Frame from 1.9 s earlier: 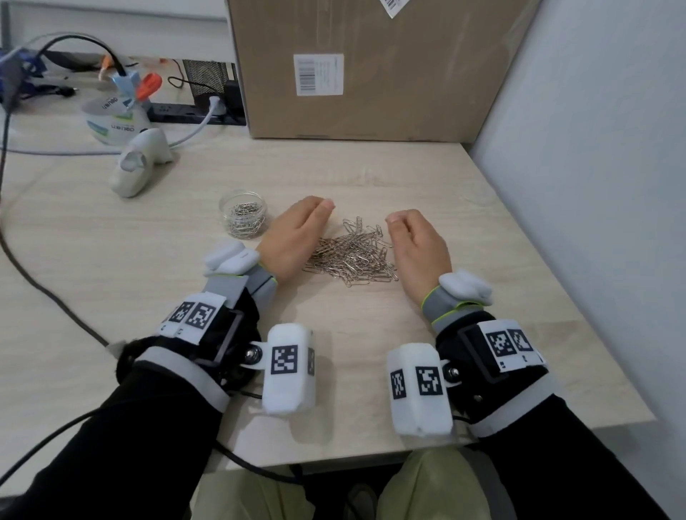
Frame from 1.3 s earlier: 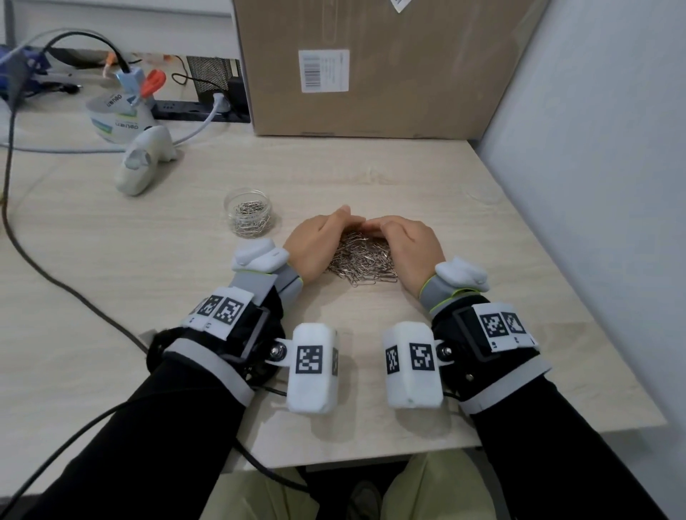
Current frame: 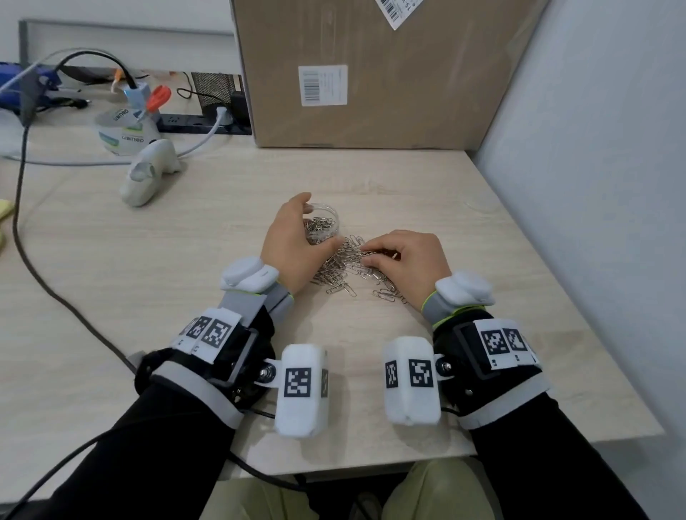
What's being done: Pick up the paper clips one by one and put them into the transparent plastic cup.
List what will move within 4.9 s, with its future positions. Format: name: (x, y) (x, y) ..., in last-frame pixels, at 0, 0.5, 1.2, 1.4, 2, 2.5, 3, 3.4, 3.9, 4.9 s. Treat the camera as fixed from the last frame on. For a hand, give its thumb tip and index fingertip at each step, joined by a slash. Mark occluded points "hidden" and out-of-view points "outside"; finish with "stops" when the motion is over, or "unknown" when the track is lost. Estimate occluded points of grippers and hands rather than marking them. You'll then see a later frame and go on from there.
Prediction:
small transparent plastic cup: (320, 224) (353, 243) (353, 235) (349, 233) (306, 208) (309, 214) (350, 236) (346, 238) (280, 207) (297, 211)
bunch of silver paper clips: (354, 266) (384, 274) (377, 276) (377, 276) (334, 260) (345, 259) (373, 269) (372, 288) (327, 249) (374, 269)
left hand: (343, 236)/(308, 193) (380, 270)/(347, 192) (383, 255)/(342, 183) (378, 250)/(338, 179) (331, 213)/(274, 170) (335, 220)/(284, 178) (376, 256)/(342, 187) (376, 256)/(348, 188) (305, 209)/(250, 174) (325, 217)/(274, 177)
right hand: (362, 257)/(361, 247) (371, 227)/(368, 213) (379, 217)/(360, 208) (371, 220)/(365, 199) (319, 269)/(324, 245) (347, 254)/(342, 250) (369, 217)/(365, 208) (355, 222)/(341, 212) (314, 259)/(326, 214) (356, 299)/(368, 237)

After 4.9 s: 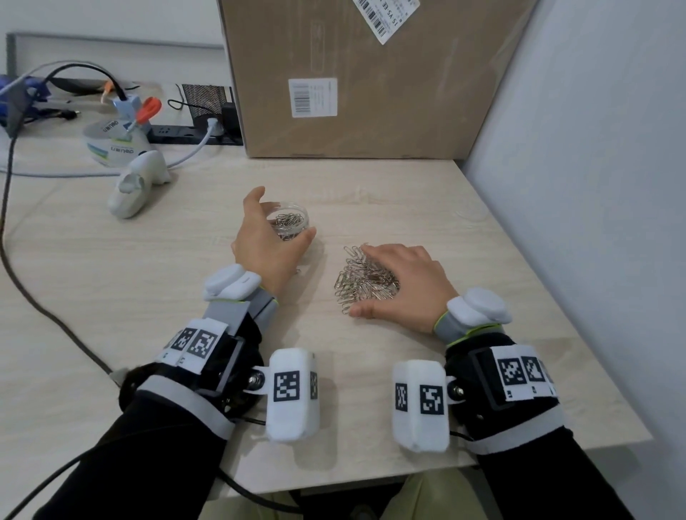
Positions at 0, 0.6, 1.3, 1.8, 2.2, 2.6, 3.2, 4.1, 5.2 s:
small transparent plastic cup: (287, 222) (308, 231) (355, 254) (349, 257) (354, 259) (364, 258) (252, 229) (245, 235) (265, 232)
bunch of silver paper clips: (364, 280) (347, 274) (378, 282) (372, 296) (372, 296) (372, 296) (372, 296) (345, 283) (329, 279)
left hand: (315, 227)/(264, 188) (331, 239)/(290, 193) (381, 275)/(344, 204) (367, 277)/(346, 204) (371, 279)/(351, 205) (386, 284)/(365, 207) (266, 235)/(232, 206) (327, 228)/(331, 215) (285, 239)/(243, 205)
right hand: (347, 309)/(359, 247) (354, 267)/(352, 262) (360, 234)/(356, 225) (353, 236)/(348, 247) (358, 224)/(348, 247) (389, 210)/(359, 217) (421, 234)/(405, 238) (375, 230)/(364, 227) (335, 281)/(343, 269)

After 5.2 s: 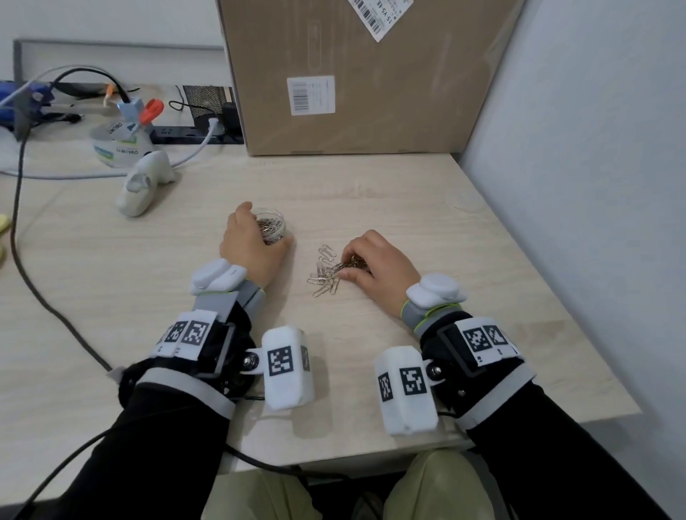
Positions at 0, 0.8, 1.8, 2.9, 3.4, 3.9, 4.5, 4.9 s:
small transparent plastic cup: (269, 226) (323, 236) (299, 222) (299, 227) (340, 249) (324, 231) (301, 222) (298, 222)
bunch of silver paper clips: (332, 269) (359, 267) (328, 271) (336, 269) (359, 280) (359, 280) (349, 269) (336, 267)
left hand: (288, 233)/(247, 201) (344, 255)/(312, 203) (328, 230)/(286, 190) (322, 235)/(282, 198) (367, 274)/(342, 206) (349, 247)/(311, 193) (325, 228)/(281, 192) (323, 227)/(280, 193)
right hand: (338, 272)/(345, 261) (361, 222)/(362, 220) (335, 231)/(339, 211) (326, 251)/(332, 252) (338, 232)/(335, 234) (405, 192)/(381, 235) (383, 233)/(374, 250) (340, 269)/(338, 251)

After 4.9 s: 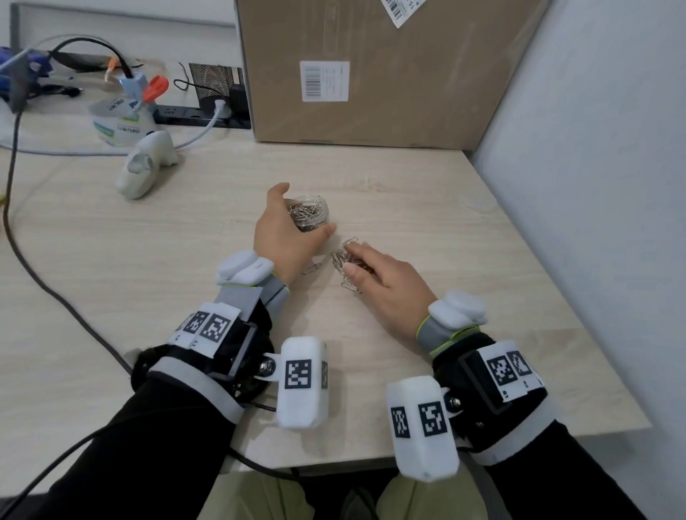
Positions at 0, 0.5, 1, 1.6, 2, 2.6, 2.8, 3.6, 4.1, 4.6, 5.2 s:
small transparent plastic cup: (308, 213) (308, 215) (310, 220) (357, 247) (370, 253) (338, 222) (284, 213) (274, 220) (274, 220) (276, 218) (277, 215)
bunch of silver paper clips: (346, 263) (345, 262) (335, 257) (359, 237) (370, 238) (368, 266) (368, 266) (358, 259) (357, 258) (357, 262) (348, 262)
left hand: (333, 220)/(289, 182) (334, 222)/(289, 184) (335, 228)/(292, 189) (382, 271)/(350, 192) (402, 286)/(374, 207) (355, 239)/(329, 187) (303, 224)/(268, 182) (348, 236)/(335, 260) (342, 227)/(345, 223) (307, 196)/(314, 188) (307, 224)/(251, 191)
right hand: (349, 264)/(347, 245) (344, 272)/(350, 254) (347, 256)/(354, 252) (356, 228)/(354, 227) (366, 213)/(365, 224) (410, 193)/(380, 198) (391, 219)/(383, 216) (383, 242)/(382, 261) (390, 235)/(393, 251) (347, 278)/(365, 232) (352, 260)/(360, 254)

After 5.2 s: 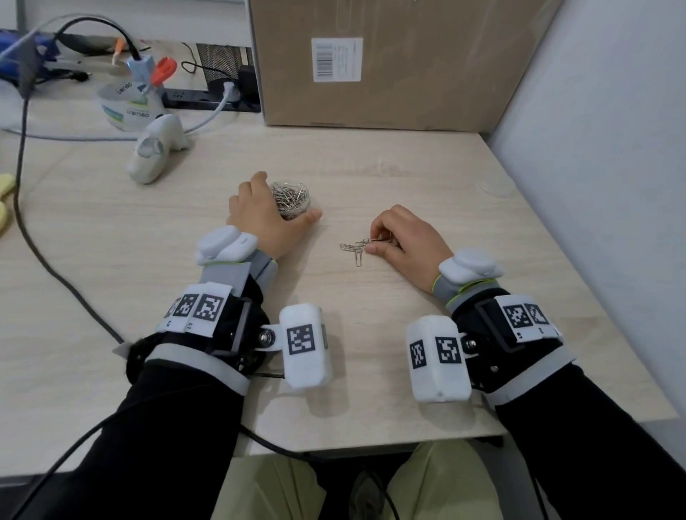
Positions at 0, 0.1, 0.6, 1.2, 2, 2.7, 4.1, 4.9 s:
small transparent plastic cup: (289, 199) (292, 198) (310, 201) (331, 207) (374, 230) (331, 197) (316, 193) (320, 195)
bunch of silver paper clips: (361, 248) (361, 247) (361, 246) (370, 230) (375, 225) (359, 247) stops
left hand: (320, 208)/(263, 174) (319, 207)/(269, 186) (335, 210)/(293, 193) (360, 219)/(321, 197) (403, 253)/(381, 210) (364, 202)/(319, 179) (346, 194)/(304, 178) (349, 197)/(308, 180)
right hand: (366, 246)/(373, 239) (366, 244)/(374, 238) (367, 239)/(374, 234) (385, 215)/(386, 213) (382, 204)/(370, 205) (426, 211)/(436, 260) (366, 243)/(363, 235) (377, 228)/(371, 229)

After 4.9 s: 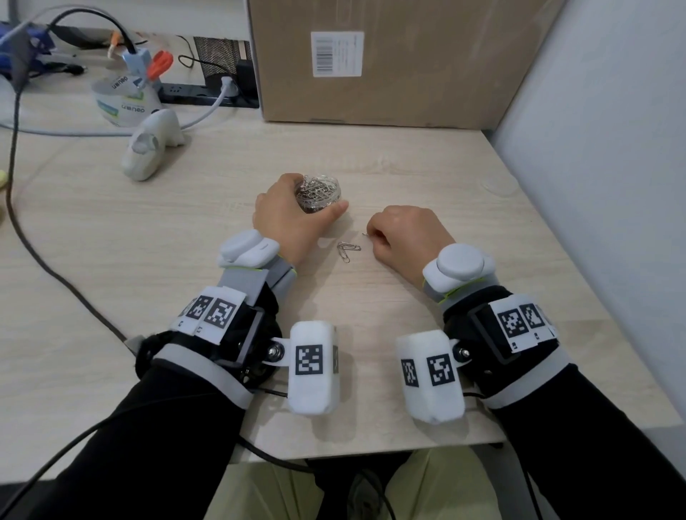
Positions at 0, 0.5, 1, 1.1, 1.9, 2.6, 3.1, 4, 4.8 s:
small transparent plastic cup: (318, 194) (356, 217) (309, 188) (303, 185) (317, 192) (363, 221) (359, 209) (363, 210) (381, 223)
bunch of silver paper clips: (354, 246) (372, 194) (348, 249) (349, 246) (357, 242) (364, 210) (359, 205) (364, 205) (381, 220)
single silver paper clip: hidden hidden hidden hidden hidden hidden (444, 256) (448, 259) (424, 213)
left hand: (348, 196)/(306, 178) (385, 237)/(357, 199) (340, 194)/(297, 169) (333, 189)/(288, 168) (348, 197)/(304, 175) (396, 241)/(377, 197) (385, 226)/(358, 186) (388, 226)/(360, 188) (404, 244)/(381, 201)
right hand: (376, 227)/(371, 229) (386, 198)/(378, 190) (349, 223)/(354, 215) (331, 255)/(342, 231) (365, 236)/(359, 236) (373, 202)/(366, 197) (446, 195)/(465, 168) (444, 233)/(451, 230) (431, 206)/(430, 214)

